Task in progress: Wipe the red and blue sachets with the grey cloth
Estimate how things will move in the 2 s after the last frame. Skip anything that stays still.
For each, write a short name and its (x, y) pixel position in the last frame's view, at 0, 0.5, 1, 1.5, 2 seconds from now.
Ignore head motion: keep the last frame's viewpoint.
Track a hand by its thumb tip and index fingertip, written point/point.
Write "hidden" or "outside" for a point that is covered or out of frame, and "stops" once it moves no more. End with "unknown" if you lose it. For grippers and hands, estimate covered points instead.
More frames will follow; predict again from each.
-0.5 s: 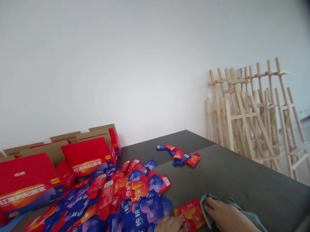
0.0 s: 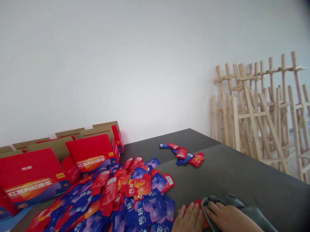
grey cloth: (235, 211) (229, 205) (217, 194) (219, 196) (222, 199)
red sachet: (196, 214) (198, 211) (143, 200) (144, 204) (144, 208)
red sachet: (197, 160) (197, 160) (197, 160) (198, 175) (199, 199)
left hand: (200, 222)/(202, 212) (191, 214)/(196, 205) (144, 209)/(152, 193) unknown
right hand: (216, 219)/(204, 213) (213, 204)/(201, 199) (196, 191)/(189, 176) unknown

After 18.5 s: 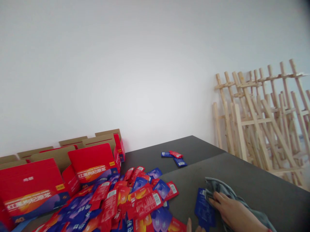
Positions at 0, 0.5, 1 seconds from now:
grey cloth: (232, 203) (225, 202) (226, 207)
right hand: (225, 213)/(208, 203) (210, 196)/(200, 192) (223, 210)/(212, 205)

